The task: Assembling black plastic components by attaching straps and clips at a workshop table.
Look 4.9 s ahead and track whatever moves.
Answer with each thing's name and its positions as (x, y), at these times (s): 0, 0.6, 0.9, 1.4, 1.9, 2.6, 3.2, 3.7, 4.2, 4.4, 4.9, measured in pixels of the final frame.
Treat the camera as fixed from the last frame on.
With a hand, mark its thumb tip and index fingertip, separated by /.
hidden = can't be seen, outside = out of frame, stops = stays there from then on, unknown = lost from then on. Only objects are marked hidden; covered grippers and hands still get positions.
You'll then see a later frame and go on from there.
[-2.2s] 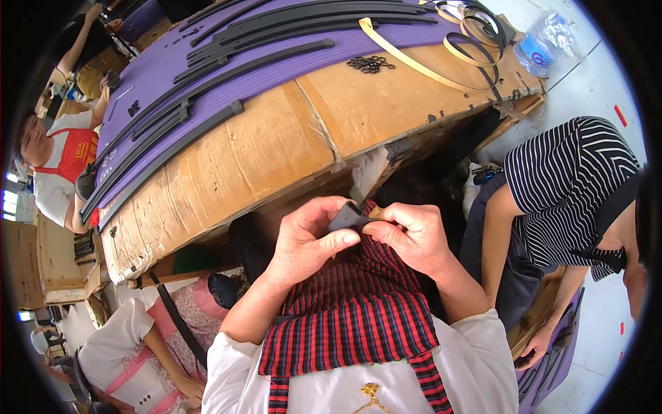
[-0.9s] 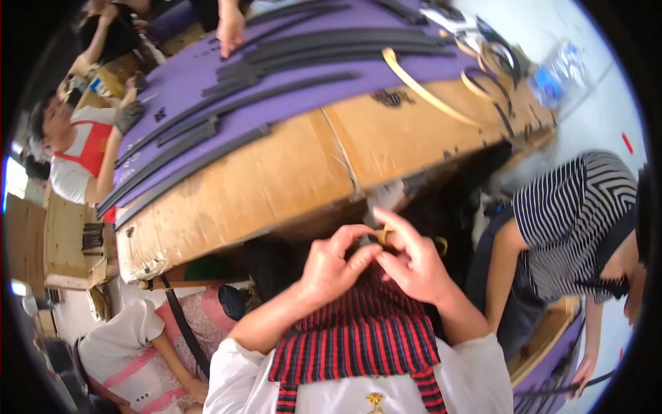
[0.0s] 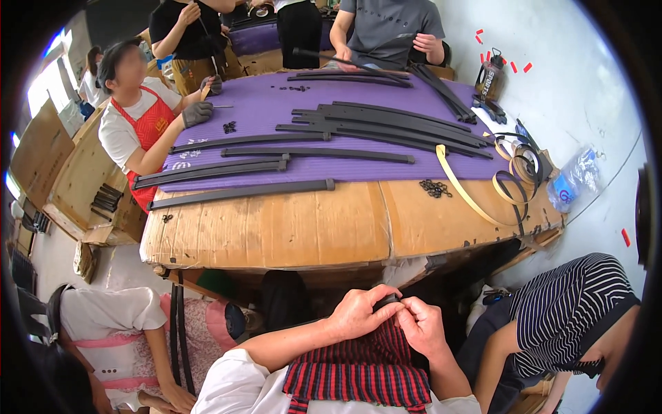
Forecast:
long black plastic strip: (387, 301) (387, 301) (386, 303) (386, 303) (391, 312) (326, 330) (322, 327) (279, 210) (294, 200) (295, 200) (290, 202)
black strap with yellow backing: (400, 307) (398, 309) (403, 308) (411, 308) (419, 307) (412, 323) (432, 310) (438, 304) (500, 294) (498, 313) (471, 334)
left hand: (398, 306)/(396, 294) (396, 308)/(397, 295) (396, 308)/(395, 295) (397, 307)/(396, 296) (405, 319)/(406, 283) (370, 335)/(369, 300) (374, 334)/(370, 314) (325, 214)/(325, 199) (320, 205)/(322, 189) stops
right hand: (398, 307)/(398, 309) (397, 309)/(394, 309) (397, 309)/(394, 310) (397, 308)/(398, 310) (407, 317)/(413, 305) (414, 304)/(419, 302) (455, 301)/(464, 283) (450, 302)/(454, 292) (533, 343)/(528, 339) unknown

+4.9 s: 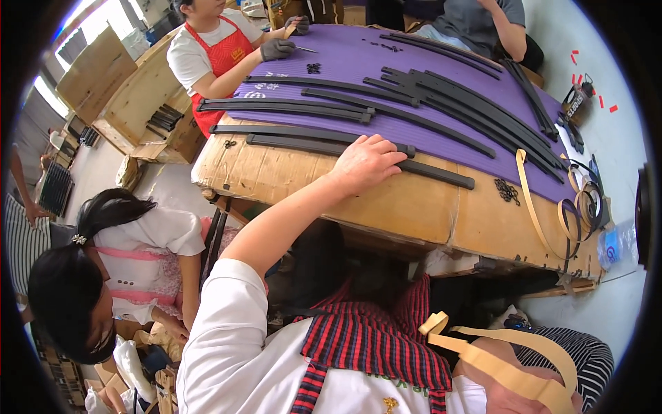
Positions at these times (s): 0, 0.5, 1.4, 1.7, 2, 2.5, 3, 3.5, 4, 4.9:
long black plastic strip: (362, 156) (356, 154) (356, 153) (356, 153) (358, 154) (359, 152) (295, 68) stops
black strap with yellow backing: (502, 347) (474, 334) (470, 260) stops
left hand: (393, 171)/(397, 157) (394, 172)/(400, 159) (390, 172)/(394, 157) (388, 173)/(394, 156) (387, 171)/(393, 154) (390, 172)/(400, 156) (324, 66)/(328, 58) (333, 99)/(334, 95) (324, 111)/(328, 103) (327, 108)/(317, 108)

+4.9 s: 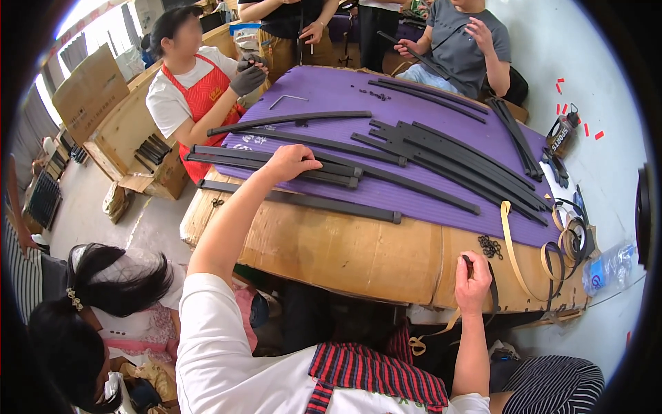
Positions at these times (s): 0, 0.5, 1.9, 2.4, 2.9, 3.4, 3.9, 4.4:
black plastic strip with end clips: (298, 199) (298, 199) (298, 199) (298, 199) (298, 199) (290, 202) (276, 194) (277, 194)
black plastic strip with end clips: (270, 169) (270, 169) (274, 169) (273, 169) (277, 174) (277, 174) (277, 174) (282, 180)
black plastic strip with end clips: (274, 158) (276, 159) (274, 160) (273, 160) (277, 165) (277, 165) (277, 165) (283, 170)
left hand: (319, 166)/(310, 163) (327, 186)/(326, 173) (346, 179)/(340, 173) (330, 188)/(322, 162) (333, 196)/(331, 180) (335, 218)/(339, 203) (315, 203)/(317, 187) (309, 192)/(309, 171)

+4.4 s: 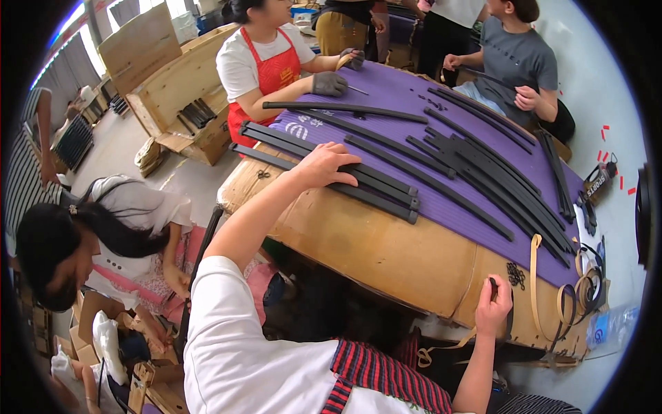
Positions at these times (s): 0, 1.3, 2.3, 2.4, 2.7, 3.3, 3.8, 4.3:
black strap with yellow backing: (470, 334) (466, 339) (474, 309) (472, 309) (477, 307) (477, 340) (493, 330) (478, 335)
long black plastic strip: (437, 183) (437, 183) (437, 183) (431, 177) (428, 192) (428, 253) (397, 229) (412, 242)
left hand: (353, 182)/(355, 162) (302, 319)/(298, 318) (311, 321)/(308, 317) (318, 315)/(316, 311) (328, 247)/(327, 242) (325, 158)/(331, 161) (300, 166)/(302, 170) (303, 168)/(306, 172)
right hand: (488, 282)/(490, 278) (481, 278)/(485, 276) (486, 222)/(493, 209) (486, 223)/(493, 210) (487, 245)/(495, 232) (492, 318)/(505, 304) (531, 311)/(538, 307) (495, 303)/(502, 297)

